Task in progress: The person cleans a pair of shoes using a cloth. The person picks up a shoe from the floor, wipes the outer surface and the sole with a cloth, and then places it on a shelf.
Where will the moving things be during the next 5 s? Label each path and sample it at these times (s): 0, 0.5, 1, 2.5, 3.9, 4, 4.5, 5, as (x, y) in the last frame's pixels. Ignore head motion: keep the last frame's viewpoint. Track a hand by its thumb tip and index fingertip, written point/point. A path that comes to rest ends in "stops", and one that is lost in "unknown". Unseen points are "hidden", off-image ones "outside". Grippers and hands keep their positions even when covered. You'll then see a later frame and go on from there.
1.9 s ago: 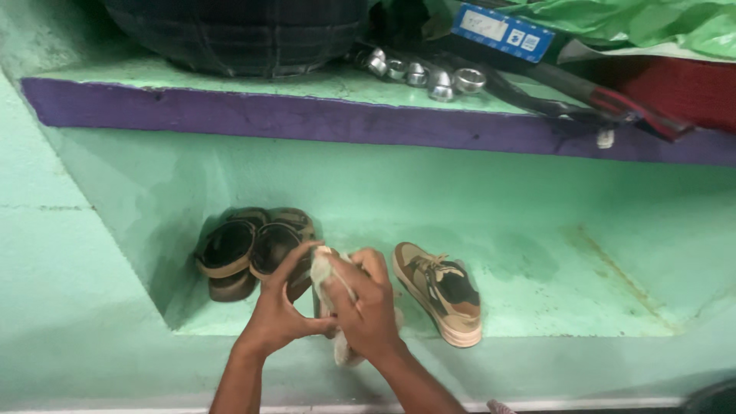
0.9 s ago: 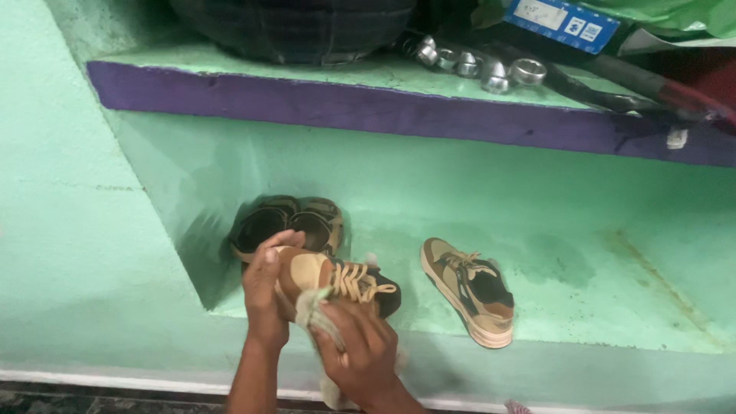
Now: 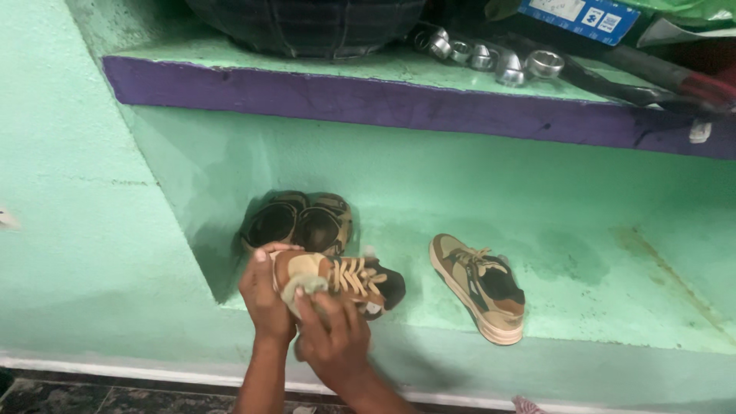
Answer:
tan and brown sneaker with green sole: (337, 285) (318, 283) (312, 285) (306, 289) (307, 285) (306, 284) (313, 275) (342, 287)
pale grey cleaning cloth: (304, 299) (362, 329) (331, 297) (355, 342) (324, 324) (349, 311) (389, 334) (389, 306)
left hand: (259, 252)/(287, 251) (265, 250)/(265, 256) (259, 252)/(262, 262) (252, 267)/(247, 278) (248, 269)/(242, 285) (247, 267)/(243, 285) (281, 268)/(240, 260) (308, 259)/(308, 272)
right hand: (308, 317)/(300, 290) (373, 323)/(368, 303) (341, 314)/(323, 290) (372, 316)/(376, 282) (331, 331)/(332, 301) (352, 326)/(346, 300) (408, 300)/(419, 288) (401, 287)/(409, 277)

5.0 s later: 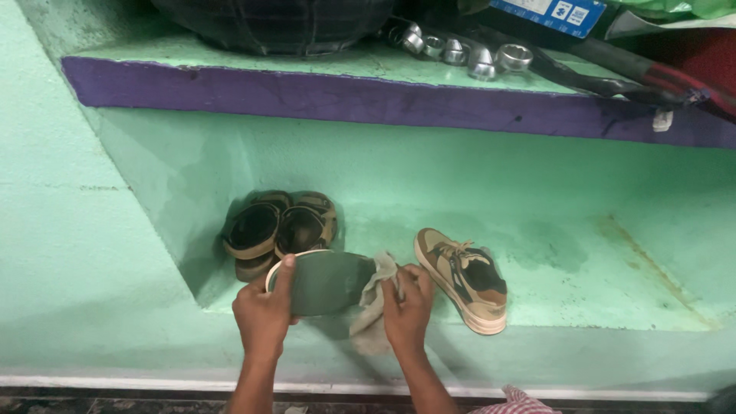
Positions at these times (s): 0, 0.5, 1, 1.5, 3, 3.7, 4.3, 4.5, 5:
tan and brown sneaker with green sole: (325, 284) (359, 272) (342, 277) (367, 269) (358, 279) (358, 297) (349, 310) stops
pale grey cleaning cloth: (374, 301) (325, 268) (390, 272) (333, 271) (322, 319) (398, 312) (396, 299) (372, 287) (400, 309)
left hand: (289, 258)/(291, 271) (295, 261)/(309, 260) (289, 264)/(301, 267) (296, 269)/(313, 264) (291, 270)/(310, 274) (347, 340)/(314, 302) (348, 327)/(322, 318) (349, 327)/(325, 314) (351, 332)/(328, 319)
right hand: (385, 282)/(393, 271) (327, 298)/(324, 277) (382, 289)/(384, 266) (331, 301)/(323, 278) (335, 320)/(324, 302) (413, 282)/(419, 269) (401, 279)/(409, 269) (368, 300)/(368, 285) (405, 278)/(412, 267)

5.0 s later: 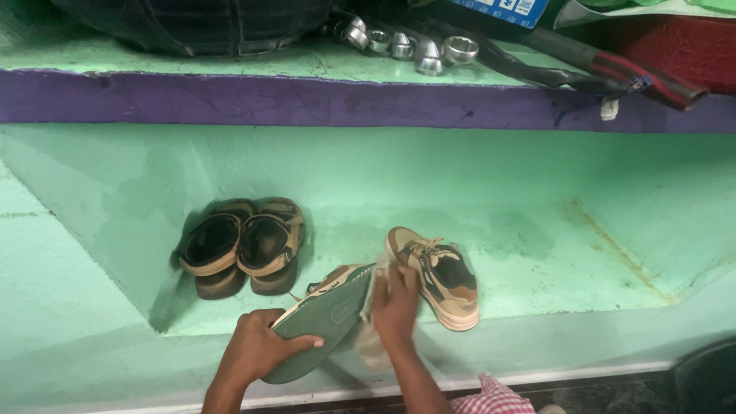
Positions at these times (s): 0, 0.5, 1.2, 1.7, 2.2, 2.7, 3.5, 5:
tan and brown sneaker with green sole: (322, 320) (327, 296) (315, 314) (329, 299) (325, 317) (319, 324) (307, 302) (336, 351)
pale grey cleaning cloth: (373, 310) (318, 304) (368, 275) (317, 320) (393, 317) (400, 332) (389, 340) (315, 256)
left hand: (321, 341)/(297, 329) (316, 328)/(303, 318) (295, 360)/(292, 328) (291, 363)/(289, 323) (282, 371)/(284, 324) (251, 345)/(280, 326) (189, 287)/(250, 278) (353, 354)/(321, 298)
right hand: (377, 278)/(383, 266) (314, 335)/(318, 315) (359, 299)/(363, 282) (320, 343)/(316, 322) (422, 267)/(410, 256) (397, 282)/(400, 255) (374, 306)/(392, 264) (320, 281)/(318, 221)

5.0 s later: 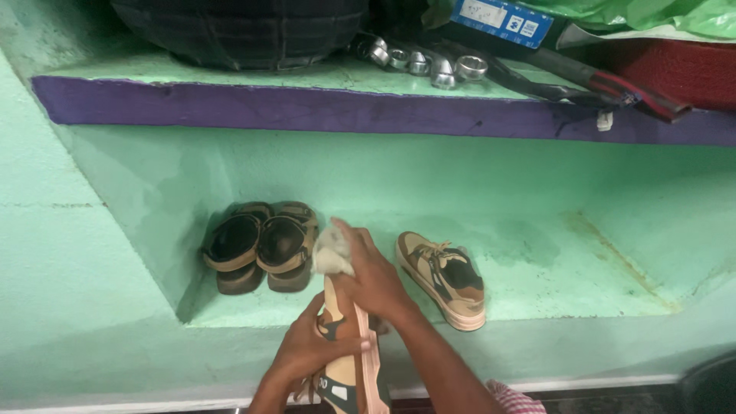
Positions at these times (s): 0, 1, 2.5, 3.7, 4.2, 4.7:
tan and brown sneaker with green sole: (348, 345) (339, 297) (316, 286) (390, 312) (378, 300) (385, 323)
pale grey cleaning cloth: (332, 253) (373, 311) (350, 308) (413, 302) (372, 283) (430, 283)
left hand: (365, 346)/(335, 296) (292, 272)/(313, 279) (274, 290)/(303, 269) (382, 330)/(364, 294) (370, 317)/(363, 290) (344, 319)/(367, 306)
right hand: (336, 276)/(335, 221) (357, 369)/(376, 299) (350, 346)/(349, 328) (401, 236)/(401, 218) (392, 314)/(372, 297) (436, 273)/(434, 255)

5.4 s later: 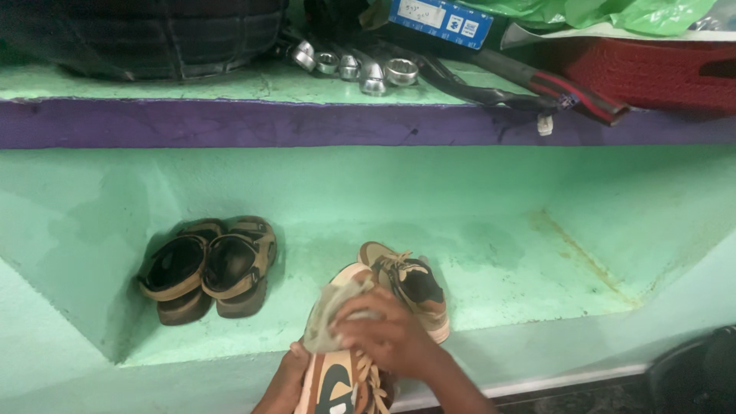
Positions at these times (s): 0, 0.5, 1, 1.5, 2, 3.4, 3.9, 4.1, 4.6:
tan and brown sneaker with green sole: (343, 351) (328, 342) (318, 343) (283, 335) (328, 350) (284, 329) (283, 339) (286, 339) (293, 339)
pale grey cleaning cloth: (333, 313) (332, 315) (379, 313) (333, 372) (367, 330) hidden outside outside outside
left hand: (293, 345)/(336, 335) (298, 334)/(321, 335) (274, 327)/(329, 329) (240, 310)/(291, 308) (291, 331)/(339, 336) (247, 303)/(286, 301) (250, 304)/(285, 310) (255, 302)/(289, 309) (264, 301)/(293, 312)
right hand: (344, 346)/(338, 335) (348, 345)/(335, 329) (385, 277)/(385, 261) (329, 353)/(323, 334) (368, 291)/(369, 279) (345, 395)/(310, 378) outside/(313, 396) (345, 407)/(329, 392) (352, 405)/(335, 393)

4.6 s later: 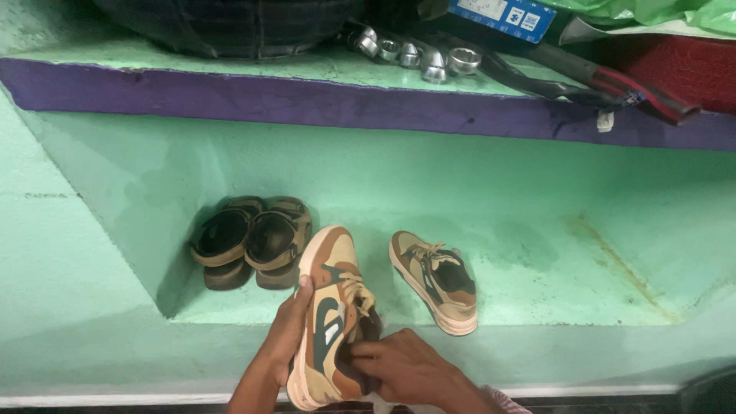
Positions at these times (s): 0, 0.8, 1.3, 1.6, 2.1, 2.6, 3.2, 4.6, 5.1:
tan and brown sneaker with green sole: (330, 316) (327, 314) (309, 285) (299, 270) (326, 289) (295, 273) (316, 291) (333, 289) (356, 284)
pale grey cleaning cloth: (385, 405) (366, 405) (392, 338) (357, 297) (361, 309) (364, 331) (354, 314) (401, 374) (379, 373)
left hand: (306, 277)/(330, 292) (298, 277)/(328, 290) (268, 274)/(298, 261) (298, 282)/(257, 275) (371, 340)/(295, 281) (325, 302)/(265, 264) (361, 331)/(311, 289) (286, 277)/(324, 263) (338, 281)/(348, 282)
right hand: (382, 382)/(367, 370) (365, 390)/(353, 363) (448, 290)/(438, 282) (359, 342)/(353, 314) (376, 307)/(362, 287) (368, 329)/(357, 304) (339, 316)/(329, 291) (398, 306)/(368, 307) (360, 320)/(370, 295)

